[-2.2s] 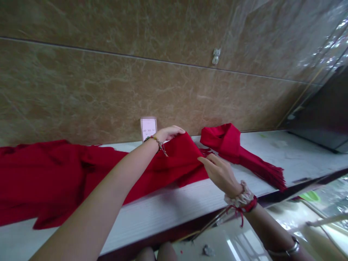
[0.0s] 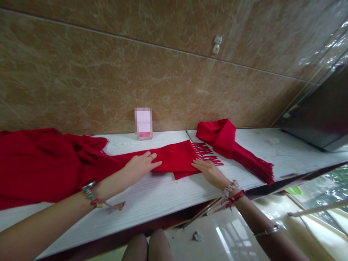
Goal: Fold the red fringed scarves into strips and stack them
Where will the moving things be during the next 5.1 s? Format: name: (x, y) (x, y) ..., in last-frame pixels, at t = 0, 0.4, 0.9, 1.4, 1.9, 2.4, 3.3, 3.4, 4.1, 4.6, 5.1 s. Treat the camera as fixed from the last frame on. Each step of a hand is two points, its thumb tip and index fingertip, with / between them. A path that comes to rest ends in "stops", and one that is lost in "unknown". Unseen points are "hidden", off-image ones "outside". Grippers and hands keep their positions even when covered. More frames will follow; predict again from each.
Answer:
red fringed scarf: (125, 164) (128, 164) (126, 169) (129, 168) (129, 169) (129, 170) (129, 169) (129, 169) (122, 175) (116, 178) (108, 178)
left hand: (145, 166)/(161, 165) (134, 182)/(160, 178) (177, 170)/(177, 155) (177, 172)/(170, 153) (177, 172)/(168, 152) (176, 173)/(166, 153) (176, 173)/(167, 154) (176, 173)/(167, 154) (113, 174)/(120, 169) (85, 165)/(91, 165) (59, 196)/(71, 185)
right hand: (202, 169)/(190, 165) (202, 169)/(190, 166) (201, 170)/(192, 170) (181, 151)/(179, 145) (184, 147)/(182, 141) (185, 149)/(182, 144) (179, 156)/(176, 148) (177, 158)/(174, 151) (174, 158)/(171, 150) (147, 182)/(140, 177) (148, 184)/(136, 183)

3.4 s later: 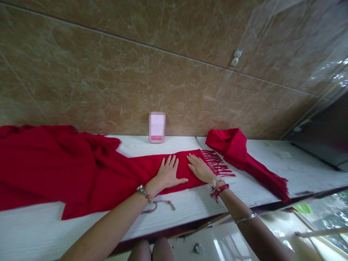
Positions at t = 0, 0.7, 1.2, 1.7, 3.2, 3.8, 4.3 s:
red fringed scarf: (140, 173) (134, 178) (129, 181) (122, 180) (111, 181) (115, 182) (116, 184)
left hand: (188, 181)/(178, 160) (126, 177)/(133, 172) (100, 165)/(105, 166) (75, 196)/(86, 185) (37, 173)/(56, 173) (20, 212)/(53, 210) (29, 220)/(59, 215)
right hand: (188, 165)/(185, 157) (185, 164)/(182, 156) (160, 188)/(152, 182) (160, 190)/(149, 188) (160, 188)/(150, 184) (162, 191)/(150, 190) (162, 194)/(151, 192)

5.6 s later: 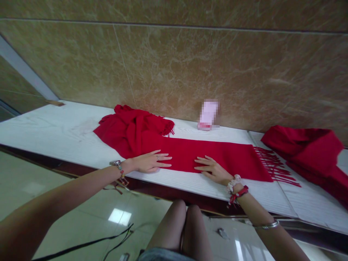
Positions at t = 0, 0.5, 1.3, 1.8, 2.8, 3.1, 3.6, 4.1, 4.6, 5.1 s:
left hand: (158, 169)/(170, 168) (160, 170)/(172, 168) (175, 158)/(181, 150) unknown
right hand: (201, 171)/(193, 169) (203, 172)/(194, 170) (199, 174)/(192, 164) (197, 155)/(195, 145) (195, 150)/(195, 143) (193, 149)/(195, 140) (191, 151)/(192, 142) (189, 153)/(190, 144) unknown

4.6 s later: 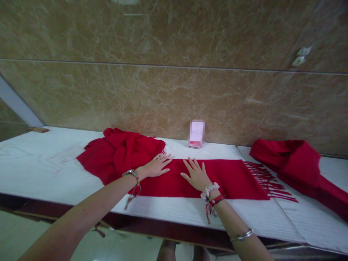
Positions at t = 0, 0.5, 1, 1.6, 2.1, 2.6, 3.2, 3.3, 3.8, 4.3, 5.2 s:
red fringed scarf: (171, 178) (171, 178) (171, 178) (171, 178) (171, 178) (171, 178) (174, 176) (174, 177) (174, 174) (175, 173) (193, 174)
left hand: (169, 170)/(173, 161) (169, 170)/(173, 161) (178, 172)/(179, 161) (185, 181)/(187, 168) (185, 186)/(188, 172) (189, 177)/(190, 167) (176, 162)/(174, 161) (177, 162)/(175, 162) (179, 157)/(180, 159) (185, 155)/(185, 153) (242, 152)/(243, 151)

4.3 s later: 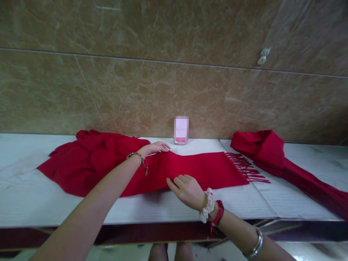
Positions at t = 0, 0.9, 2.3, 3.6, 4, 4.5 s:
red fringed scarf: (159, 171) (184, 170) (172, 169) (174, 169) (174, 170) (171, 169)
left hand: (170, 153)/(170, 150) (223, 144)/(224, 143) (190, 185)/(197, 181) (187, 181)/(193, 185) (192, 184)/(195, 187) (202, 167)/(200, 157)
right hand: (172, 184)/(168, 180) (251, 176)/(242, 173) (237, 181)/(227, 179) (240, 183)/(233, 182) (235, 181)/(230, 179) (215, 162)/(211, 155)

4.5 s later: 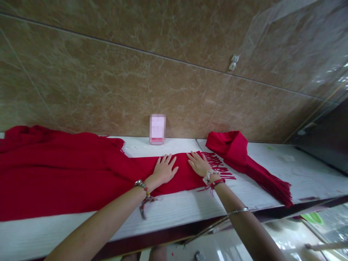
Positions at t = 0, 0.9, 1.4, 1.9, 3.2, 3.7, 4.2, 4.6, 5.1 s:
red fringed scarf: (139, 173) (129, 173) (124, 179) (124, 178) (124, 180) (125, 179) (128, 179) (127, 179) (131, 179)
left hand: (176, 167)/(175, 157) (160, 169)/(162, 160) (124, 167)/(128, 164) (93, 176)/(99, 177) (65, 205)/(84, 200) (91, 205)/(110, 200) (133, 186)/(140, 172) (138, 178)/(138, 164) (146, 169)/(146, 158)
right hand: (190, 161)/(187, 154) (188, 163)/(186, 155) (171, 170)/(168, 160) (160, 182)/(149, 181) (161, 193)/(152, 195) (158, 195)/(151, 196) (154, 194)/(147, 182) (143, 176)/(144, 162) (156, 166)/(157, 156)

